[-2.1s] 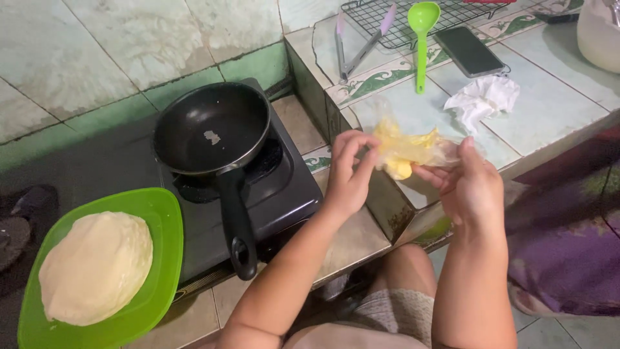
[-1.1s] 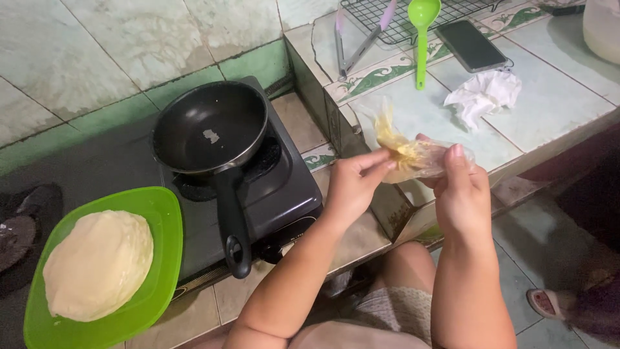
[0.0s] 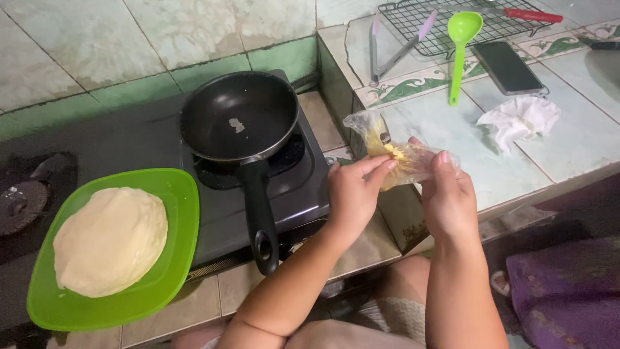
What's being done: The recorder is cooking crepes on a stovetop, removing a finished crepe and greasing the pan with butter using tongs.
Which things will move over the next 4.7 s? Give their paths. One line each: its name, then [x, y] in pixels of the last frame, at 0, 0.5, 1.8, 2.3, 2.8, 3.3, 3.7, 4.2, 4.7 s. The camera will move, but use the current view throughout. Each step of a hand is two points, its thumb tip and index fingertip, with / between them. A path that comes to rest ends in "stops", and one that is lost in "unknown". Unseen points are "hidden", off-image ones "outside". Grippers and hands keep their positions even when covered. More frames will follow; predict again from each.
clear plastic bag of butter: [395, 155] [400, 159] [398, 149] [405, 131] [397, 141] [387, 142] [379, 151] [369, 155] [372, 157]
metal tongs with purple tips: [388, 52] [388, 52] [388, 52] [388, 52] [388, 52] [388, 52] [388, 52] [403, 44] [429, 84]
left hand: [393, 163]/[391, 156] [395, 165]/[394, 159] [371, 154]/[373, 148] [350, 144]/[362, 134] [360, 147]/[382, 139] [355, 146]/[375, 135] [344, 148]/[367, 132] [334, 151]/[360, 138] [339, 151]/[367, 138]
right hand: [444, 154]/[415, 147] [453, 154]/[422, 149] [468, 144]/[434, 134] [489, 139]/[458, 112] [477, 126]/[439, 111] [464, 136]/[431, 132] [433, 55]/[433, 40] [373, 70]/[396, 66] unknown

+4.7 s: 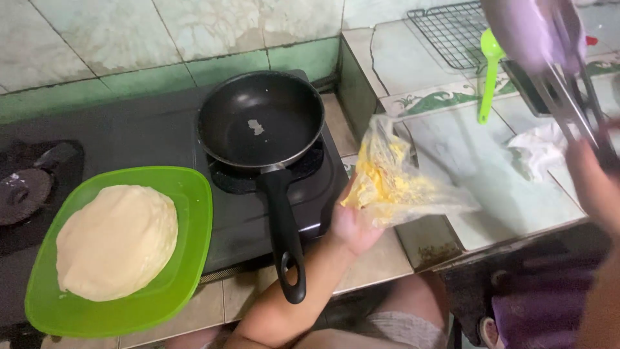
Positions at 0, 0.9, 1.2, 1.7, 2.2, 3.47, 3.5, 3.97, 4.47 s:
clear plastic bag of butter: [392, 182] [399, 187] [406, 192] [414, 193] [415, 187] [480, 173] stops
metal tongs with purple tips: [454, 103] [536, 241] [530, 243] [532, 239] [544, 232] [481, 182] [462, 181] [376, 151] [387, 135]
left hand: [356, 172]/[387, 160] [359, 179]/[392, 164] [365, 183]/[397, 167] [374, 199]/[396, 173] [389, 196]/[399, 177] [306, 261]/[358, 255] [293, 251]/[345, 253] [267, 187]/[320, 202] [297, 192]/[318, 192]

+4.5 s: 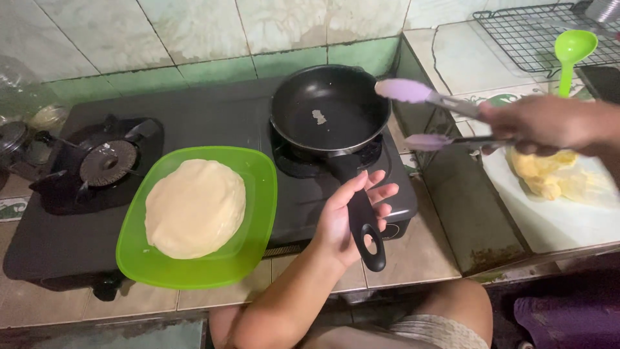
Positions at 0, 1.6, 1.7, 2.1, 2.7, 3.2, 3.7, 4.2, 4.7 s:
metal tongs with purple tips: [457, 124] hidden [492, 37] [422, 66] [383, 52] [379, 53] [377, 60] [362, 91] [353, 78]
small pat of butter: hidden [357, 128] [357, 128] [359, 125] [333, 100] [334, 95] [334, 99] [319, 126] [316, 111]
left hand: [359, 173]/[378, 176] [359, 177]/[384, 175] [362, 177]/[385, 176] [372, 179]/[394, 180] [368, 178]/[391, 177] stops

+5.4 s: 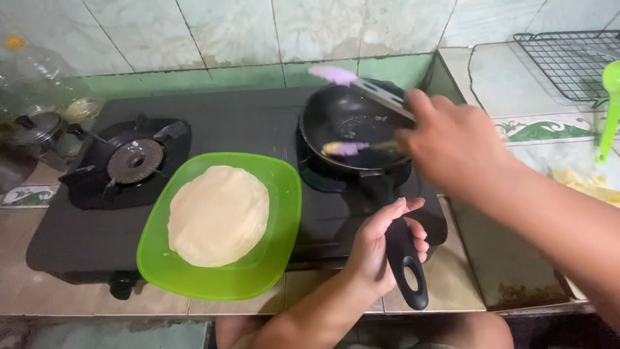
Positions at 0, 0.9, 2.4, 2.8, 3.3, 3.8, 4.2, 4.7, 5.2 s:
metal tongs with purple tips: [378, 119] [422, 120] [373, 122] [431, 98] [379, 90] [418, 110] [368, 103] [368, 107] [415, 93]
small pat of butter: [329, 148] [367, 152] [325, 146] [390, 129] [360, 103] [386, 157] [326, 128] [322, 128] [372, 122]
right hand: [423, 146]/[419, 141] [447, 146]/[470, 136] [405, 153]/[404, 146] [485, 127]/[488, 125] [423, 112]/[423, 98] [461, 118]/[469, 119] [388, 134]/[403, 129] [388, 142]/[399, 137] [442, 122]/[450, 116]

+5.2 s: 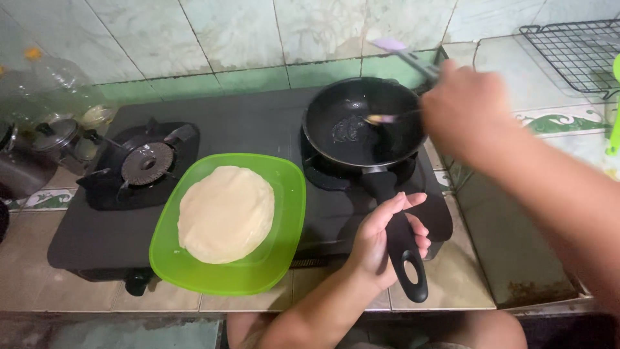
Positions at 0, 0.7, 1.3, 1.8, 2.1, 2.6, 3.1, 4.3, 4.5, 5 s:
metal tongs with purple tips: [415, 89] [386, 95] [398, 104] [380, 103] [414, 101] [370, 96] [412, 110] [373, 103] [402, 109] [413, 88]
small pat of butter: [373, 119] [344, 120] [355, 131] [336, 128] [371, 135] [354, 101] hidden [334, 129] [355, 147] [387, 114]
right hand: [443, 118]/[451, 111] [419, 129]/[426, 123] [432, 132]/[445, 128] [413, 133]/[421, 126] [446, 128]/[449, 124] [428, 110]/[429, 103] [450, 114]/[450, 109] [413, 133]/[416, 128] [443, 134]/[445, 129] [445, 119]/[449, 113]

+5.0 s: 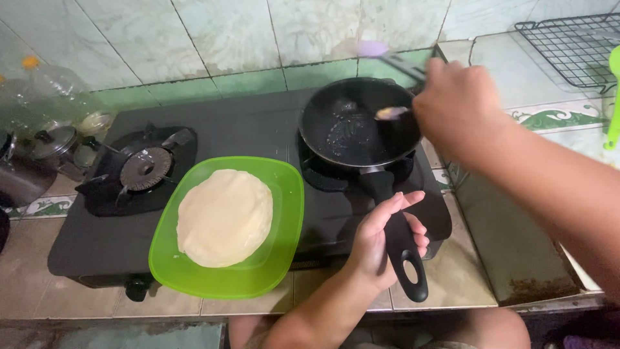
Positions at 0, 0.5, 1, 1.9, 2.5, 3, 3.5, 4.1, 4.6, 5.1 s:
metal tongs with purple tips: [409, 87] [404, 96] [421, 96] [419, 118] [417, 114] [432, 104] [414, 120] [397, 128] [406, 96] [406, 96]
small pat of butter: [384, 113] [384, 127] [388, 125] [365, 139] [361, 137] [379, 131] [358, 146] [342, 149] [362, 115] [361, 116]
left hand: [394, 197]/[419, 197] [396, 198]/[421, 198] [395, 198]/[420, 198] [340, 228]/[373, 226] [353, 261]/[332, 226] [342, 254]/[323, 234] [343, 256]/[323, 230] stops
right hand: [440, 118]/[445, 111] [436, 129]/[439, 119] [459, 121]/[466, 119] [454, 146]/[447, 144] [448, 146]/[446, 138] [468, 129]/[458, 130] [441, 145]/[452, 134] [427, 156]/[435, 141] [442, 125]/[447, 123] [450, 122]/[450, 120]

